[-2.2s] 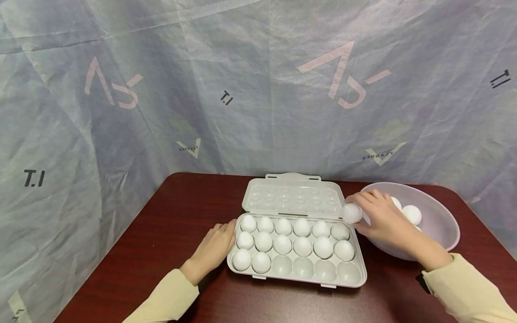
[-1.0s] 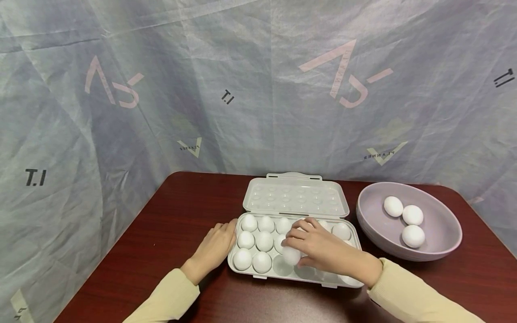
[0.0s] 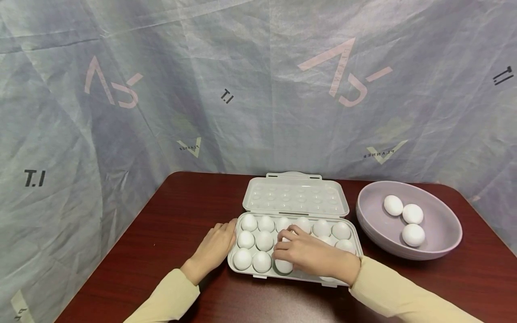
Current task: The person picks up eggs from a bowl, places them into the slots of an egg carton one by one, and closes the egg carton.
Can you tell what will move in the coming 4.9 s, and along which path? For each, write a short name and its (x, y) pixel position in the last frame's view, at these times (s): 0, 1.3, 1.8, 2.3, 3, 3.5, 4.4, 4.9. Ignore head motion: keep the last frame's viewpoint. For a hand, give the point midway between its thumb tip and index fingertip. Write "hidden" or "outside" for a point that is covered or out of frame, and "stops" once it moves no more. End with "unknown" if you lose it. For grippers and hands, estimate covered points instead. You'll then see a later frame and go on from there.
right hand: (286, 265) (284, 265) (289, 256) (326, 227) (382, 214) (402, 224) (406, 231) (405, 232)

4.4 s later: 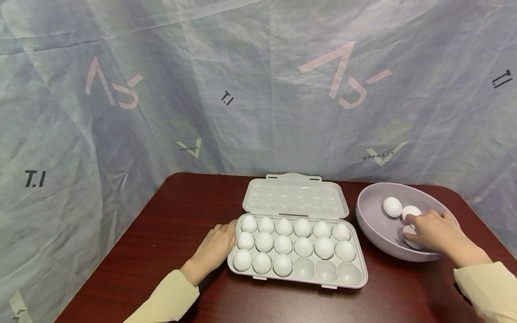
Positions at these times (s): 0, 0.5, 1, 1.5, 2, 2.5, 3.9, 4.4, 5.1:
white egg: (412, 236) (411, 233) (404, 224) (390, 213) (364, 212) (335, 229) (306, 265) stops
right hand: (406, 232) (405, 233) (400, 223) (388, 214) (361, 211) (335, 229) (305, 269) stops

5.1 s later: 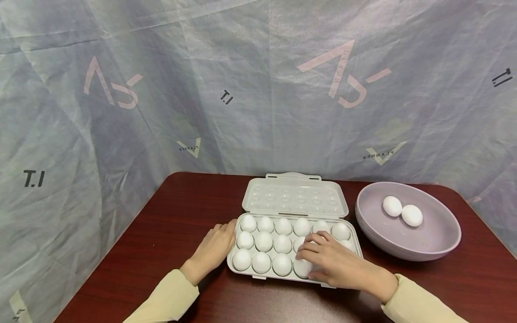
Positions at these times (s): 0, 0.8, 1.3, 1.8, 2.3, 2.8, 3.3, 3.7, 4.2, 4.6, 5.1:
white egg: (412, 215) (412, 215) (412, 215) (412, 215) (411, 215) (411, 215) (412, 216) (412, 217) (412, 217) (411, 216) (399, 209)
right hand: (303, 269) (334, 231) (373, 215) (400, 214) (406, 211) (409, 212) (409, 214) (408, 220) (410, 221) (408, 216) (399, 210)

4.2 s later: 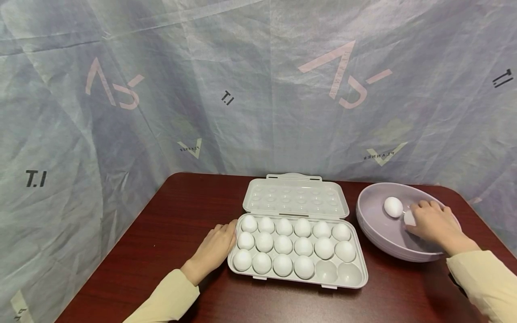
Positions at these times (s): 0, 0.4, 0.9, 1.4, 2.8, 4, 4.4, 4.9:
white egg: (413, 218) (411, 216) (400, 209) (377, 204) (327, 251) (326, 267) stops
right hand: (411, 221) (409, 217) (400, 211) (376, 203) (327, 255) (326, 270) stops

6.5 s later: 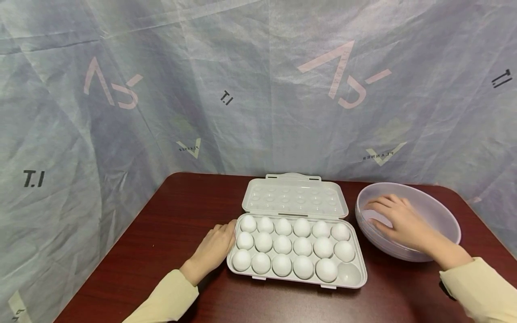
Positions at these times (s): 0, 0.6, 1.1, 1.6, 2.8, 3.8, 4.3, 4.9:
white egg: (393, 207) (393, 207) (393, 207) (394, 208) (393, 213) (389, 207) (377, 207) (359, 216)
right hand: (368, 217) (395, 211) (395, 208) (395, 206) (389, 213) (389, 210) (377, 209) (361, 217)

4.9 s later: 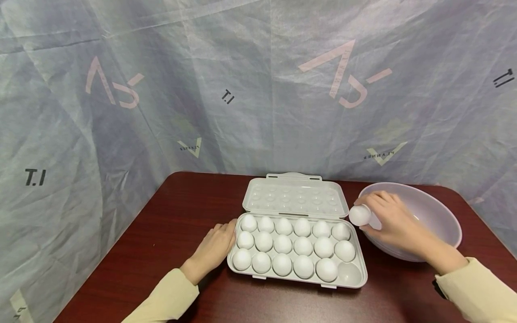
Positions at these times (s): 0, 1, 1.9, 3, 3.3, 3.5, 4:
white egg: (359, 215) (348, 249) (348, 267) (350, 270) stops
right hand: (361, 217) (348, 252) (348, 271) stops

